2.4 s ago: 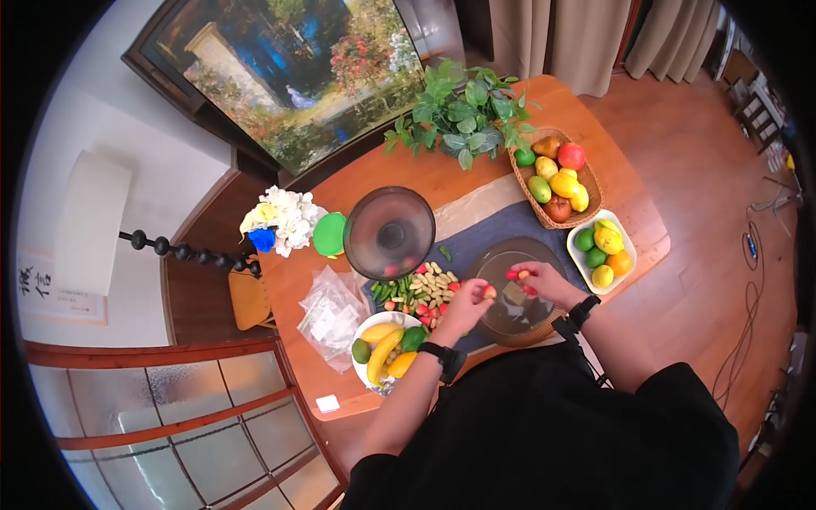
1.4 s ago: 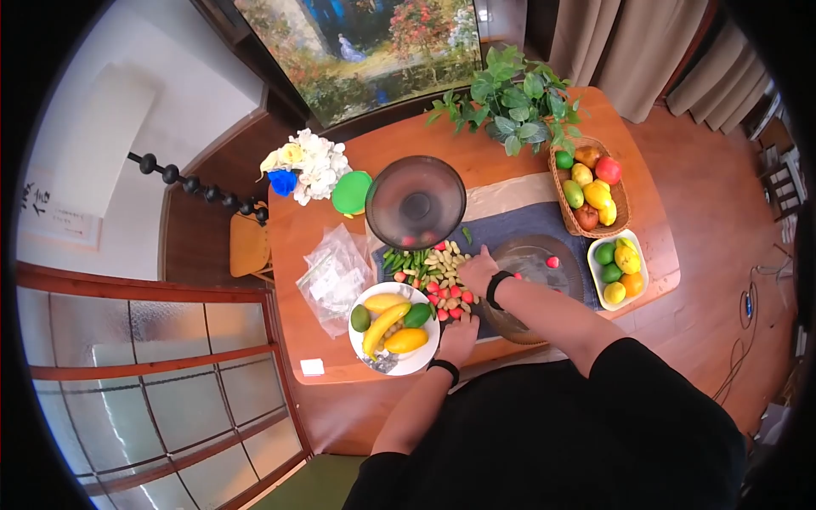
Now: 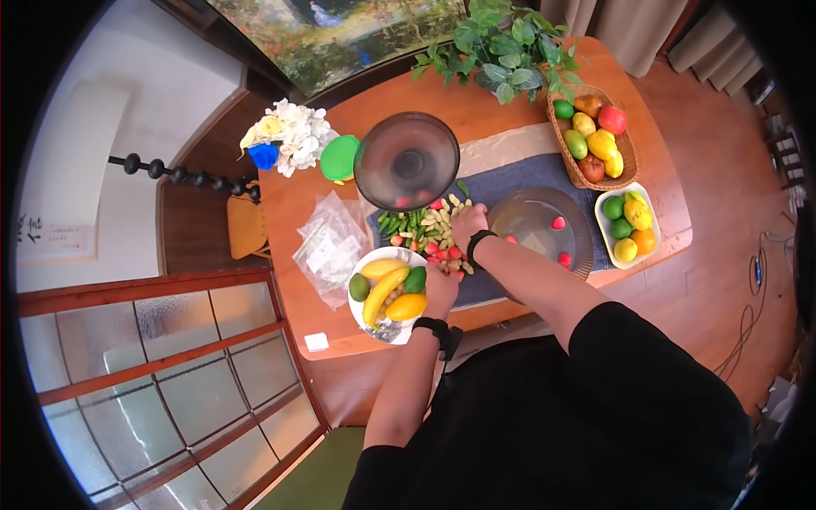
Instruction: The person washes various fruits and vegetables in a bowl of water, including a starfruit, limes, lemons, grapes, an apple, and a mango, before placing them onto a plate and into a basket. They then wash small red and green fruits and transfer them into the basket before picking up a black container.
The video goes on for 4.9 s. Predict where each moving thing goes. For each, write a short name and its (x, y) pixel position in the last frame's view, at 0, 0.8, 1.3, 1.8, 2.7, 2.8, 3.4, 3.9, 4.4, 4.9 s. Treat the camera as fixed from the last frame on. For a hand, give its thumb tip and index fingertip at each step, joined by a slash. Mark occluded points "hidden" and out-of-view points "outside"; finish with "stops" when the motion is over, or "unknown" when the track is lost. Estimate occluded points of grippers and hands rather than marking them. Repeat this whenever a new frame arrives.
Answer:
left hand: (452, 270)/(444, 264) (460, 261)/(449, 246) (496, 248)/(494, 242) (490, 253)/(487, 239) (437, 265)/(432, 250) (442, 277)/(440, 265) (444, 274)/(443, 270) (430, 253)/(425, 257) (519, 251)/(513, 248) (425, 238)/(425, 233)
right hand: (463, 230)/(465, 223) (542, 242)/(544, 224) (556, 228)/(559, 209) (559, 239)/(557, 229) (464, 259)/(461, 247) (465, 261)/(463, 251) (460, 279)/(459, 272) (451, 272)/(450, 267) (552, 256)/(555, 235) (560, 269)/(557, 250)

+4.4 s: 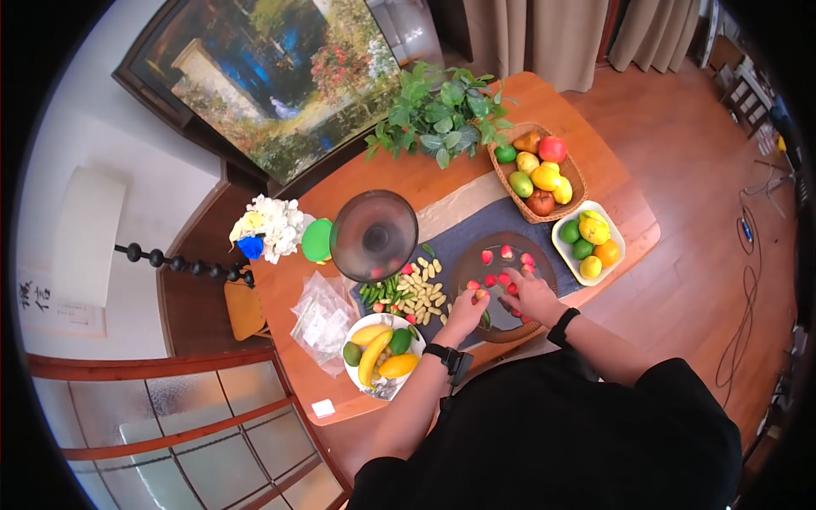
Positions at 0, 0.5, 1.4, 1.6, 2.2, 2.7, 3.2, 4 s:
red strawberry: hidden hidden (409, 318) (409, 318) (409, 318) (409, 318) (415, 308) (426, 287)
left hand: (483, 296)/(480, 295) (400, 301)/(398, 297) (387, 307)/(383, 300) (393, 308)/(392, 302) stops
right hand: (512, 294)/(511, 274) (522, 303)/(515, 287) (417, 285)/(406, 278) (410, 281)/(402, 273) (451, 270)/(444, 267) (471, 294)/(464, 287) (414, 316)/(412, 315) (434, 292)/(432, 282)

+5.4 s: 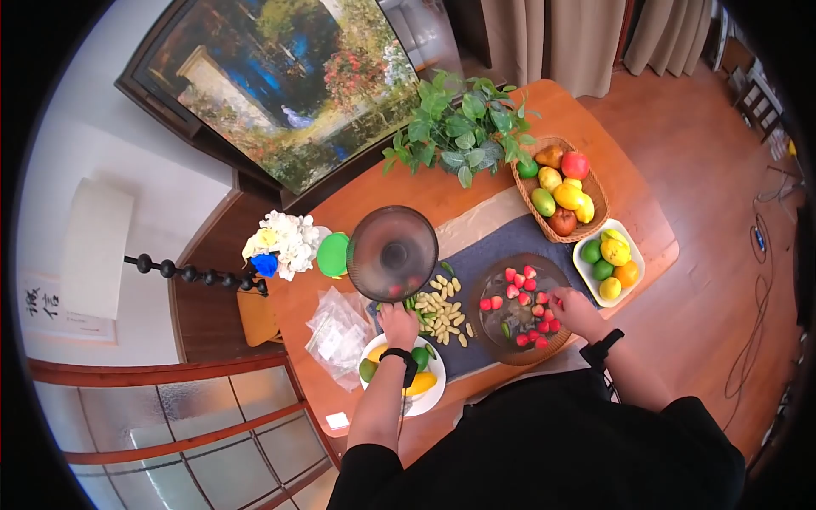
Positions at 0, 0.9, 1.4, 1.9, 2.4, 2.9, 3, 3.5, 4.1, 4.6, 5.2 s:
left hand: (411, 311)/(400, 299) (435, 334)/(428, 309) (455, 313)/(449, 288) (439, 294)/(424, 281) (457, 316)/(448, 296) (502, 314)/(498, 305) (493, 313)/(490, 304) (507, 335)/(502, 322) (450, 319)/(450, 324) (445, 317)/(447, 327) (497, 324)/(496, 312)
right hand: (553, 305)/(551, 299) (550, 310)/(546, 303) (554, 312)/(551, 308) (564, 315)/(565, 314) (553, 315)/(553, 311) (535, 316)/(534, 310) (524, 322)/(525, 312) (510, 322)/(515, 321) (496, 316)/(490, 294) (533, 311)/(527, 299) (519, 319)/(518, 312)

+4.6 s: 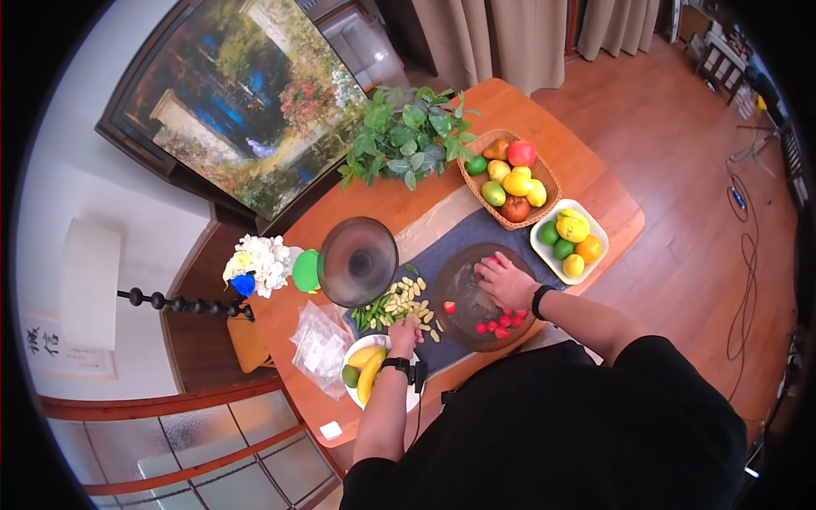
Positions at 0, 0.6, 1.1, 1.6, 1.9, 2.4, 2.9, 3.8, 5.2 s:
left hand: (413, 315)/(416, 324) (458, 313)/(456, 301) (485, 312)/(475, 300) (463, 289)/(465, 291) (472, 298)/(469, 295) (441, 291)/(448, 287) (414, 353)/(420, 350) (488, 363)/(492, 360) (463, 306)/(461, 289)
right hand: (493, 296)/(485, 286) (481, 306)/(479, 300) (495, 310)/(497, 295) (481, 303)/(479, 302) (492, 309)/(487, 300) (503, 306)/(500, 285) (516, 301)/(509, 286) (518, 296)/(510, 279) (498, 294)/(480, 277)

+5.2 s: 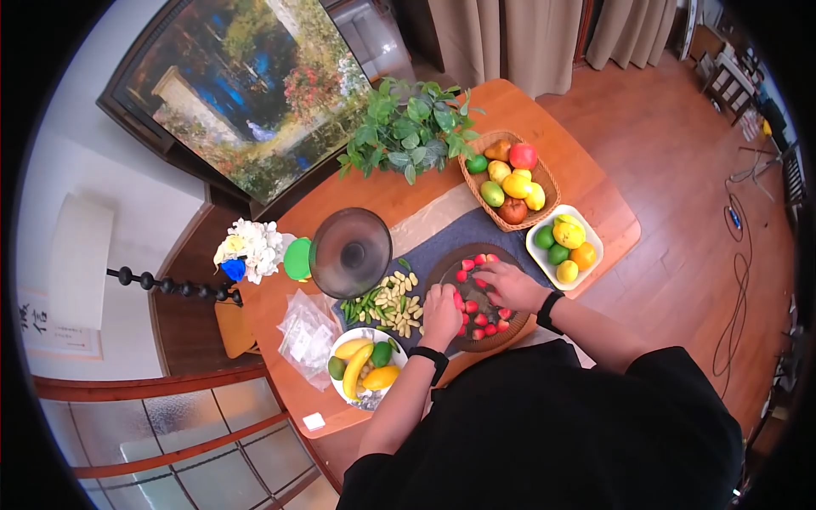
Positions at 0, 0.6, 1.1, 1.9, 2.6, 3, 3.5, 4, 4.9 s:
handful of strawberries: hidden (474, 298) (461, 299) (473, 310) (463, 288) (474, 261) (490, 165) stops
handful of strawberries: hidden hidden hidden hidden hidden hidden (479, 301) (479, 301) (475, 322)
left hand: (455, 304)/(454, 287) (473, 311)/(462, 288) (453, 280)/(458, 280) (464, 299)/(463, 295) (453, 273)/(461, 276) (462, 247)/(472, 249) (476, 142)/(495, 149) (479, 160)/(480, 166) (473, 322)/(469, 304)
right hand: (491, 295)/(474, 277) (483, 299)/(483, 284) (466, 306)/(460, 291) (477, 300)/(479, 295) (459, 280)/(459, 274) (469, 251)/(468, 248) (494, 151)/(493, 153) (522, 150)/(513, 146) (480, 335)/(476, 316)

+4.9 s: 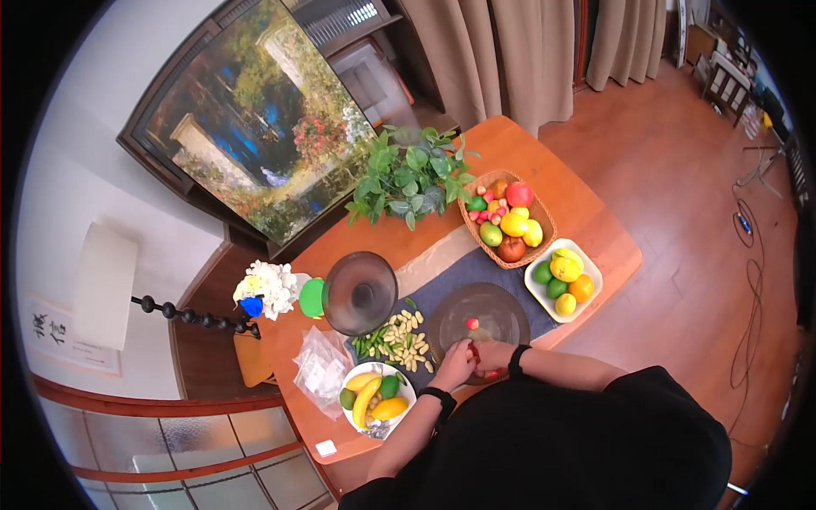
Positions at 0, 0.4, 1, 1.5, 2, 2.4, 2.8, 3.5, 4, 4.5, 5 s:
handful of strawberries: (476, 357) (477, 355) (469, 333) (483, 259) (486, 209) stops
small bunch of strawberries: hidden hidden hidden (466, 351) (466, 351) (466, 351) (466, 351) (470, 367) (478, 340) (484, 295) (495, 197)
left hand: (473, 357)/(470, 340) (475, 346)/(479, 348) (461, 317)/(466, 320) (476, 247)/(481, 251) (468, 193)/(489, 195) (461, 211)/(474, 212) (459, 336)/(457, 325) (471, 369)/(468, 361) (479, 344)/(471, 325) (463, 344)/(456, 332) (415, 364)/(411, 358)
right hand: (480, 368)/(476, 351) (473, 360)/(475, 351) (465, 331)/(468, 316) (482, 260)/(484, 249) (498, 198)/(494, 187) (522, 194)/(518, 185) (483, 320)/(474, 301) (492, 339)/(489, 336) (477, 332)/(472, 335) (480, 306)/(478, 301) (498, 209)/(492, 201)

